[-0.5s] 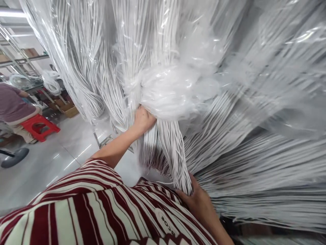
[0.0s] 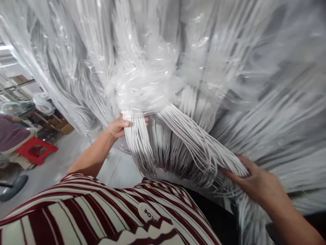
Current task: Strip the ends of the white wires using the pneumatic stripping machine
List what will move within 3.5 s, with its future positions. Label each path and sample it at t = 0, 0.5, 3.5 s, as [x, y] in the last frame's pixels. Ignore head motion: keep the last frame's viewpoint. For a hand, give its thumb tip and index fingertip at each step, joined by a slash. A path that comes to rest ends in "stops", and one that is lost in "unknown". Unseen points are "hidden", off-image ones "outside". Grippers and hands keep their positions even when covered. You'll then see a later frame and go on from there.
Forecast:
bundle of white wires: [199, 143] [221, 154] hidden
left hand: [133, 128]/[142, 123] [276, 150]/[282, 114] unknown

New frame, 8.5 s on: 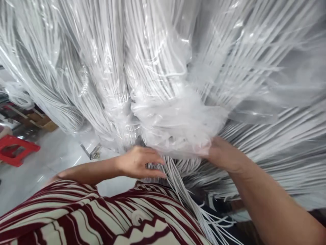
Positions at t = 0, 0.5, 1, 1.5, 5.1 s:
plastic-wrapped bundle of white wires: [171, 143] [202, 159] [227, 154] [217, 164] [261, 193]
left hand: [164, 180]/[166, 172] [213, 177]/[217, 157] [276, 177]/[274, 153] [237, 164]/[233, 155] [222, 146]/[243, 149]
right hand: [187, 150]/[181, 137] [213, 158]/[205, 153] outside/[248, 230] [233, 210]/[211, 196] unknown

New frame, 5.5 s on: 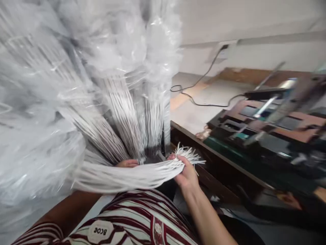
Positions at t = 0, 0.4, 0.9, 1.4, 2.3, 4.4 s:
plastic-wrapped bundle of white wires: [148, 176] [181, 163] [174, 156] [179, 140] hidden [208, 136]
single white wire: hidden hidden hidden hidden [252, 119] [255, 133]
left hand: [140, 163]/[142, 163] [188, 127]/[212, 121] [184, 137]/[189, 145] [189, 132]/[198, 128] unknown

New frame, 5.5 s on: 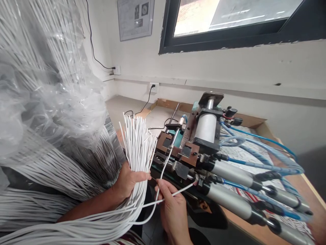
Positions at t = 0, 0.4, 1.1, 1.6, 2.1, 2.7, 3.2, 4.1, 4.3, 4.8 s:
single white wire: [177, 193] [174, 182] [181, 186] hidden hidden hidden hidden hidden hidden hidden
single white wire: [164, 169] [168, 170] [183, 174] hidden hidden hidden hidden hidden hidden hidden
single white wire: hidden hidden [164, 165] [175, 176] [176, 178] hidden hidden hidden hidden hidden
single white wire: hidden hidden hidden [156, 163] [158, 163] [168, 165] [167, 167] hidden hidden hidden
single white wire: hidden hidden hidden hidden hidden hidden hidden [167, 164] [166, 164] [172, 169]
left hand: [151, 176]/[148, 169] [151, 180]/[150, 169] [152, 173]/[149, 166] [151, 178]/[149, 171] [151, 180]/[148, 171] [149, 171]/[146, 165] [152, 178]/[150, 164] [148, 171]/[147, 167] [148, 172]/[146, 168] [152, 183]/[149, 170]
right hand: [160, 180]/[157, 182] [153, 174]/[151, 172] [162, 170]/[159, 171] [155, 174]/[153, 172] [157, 176]/[154, 178] [163, 173]/[163, 176] [152, 171]/[151, 167] [162, 175]/[162, 177] [162, 176]/[160, 177] [152, 174]/[150, 173]

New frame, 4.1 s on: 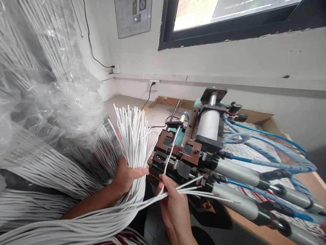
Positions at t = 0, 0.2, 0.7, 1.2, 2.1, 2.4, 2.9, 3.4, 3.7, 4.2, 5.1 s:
plastic-wrapped bundle of white wires: [137, 180] [136, 180] [138, 186] [137, 184] [137, 181] [137, 189] [122, 198] [121, 191] [122, 190] [125, 189] [128, 186]
single white wire: [167, 163] [166, 163] [172, 168] hidden hidden hidden hidden hidden hidden hidden hidden
single white wire: hidden hidden hidden [160, 160] [168, 163] [168, 163] hidden hidden hidden hidden hidden
single white wire: hidden hidden hidden hidden hidden [157, 163] [171, 169] [167, 166] [167, 163] [149, 181] hidden
left hand: [148, 170]/[146, 167] [148, 171]/[146, 168] [151, 183]/[149, 169] [149, 177]/[146, 168] [149, 171]/[146, 166] [150, 189]/[151, 168] [133, 194]/[131, 186] [130, 180]/[129, 176] [131, 181]/[131, 177] [133, 180]/[133, 175] [136, 179]/[135, 174]
right hand: [163, 174]/[162, 176] [162, 175]/[161, 177] [152, 174]/[150, 173] [153, 172]/[151, 173] [164, 173]/[161, 174] [159, 164]/[150, 164] [171, 173]/[163, 167] [164, 175]/[158, 175] [165, 171]/[159, 173] [149, 193]/[148, 198] [163, 184]/[160, 181]

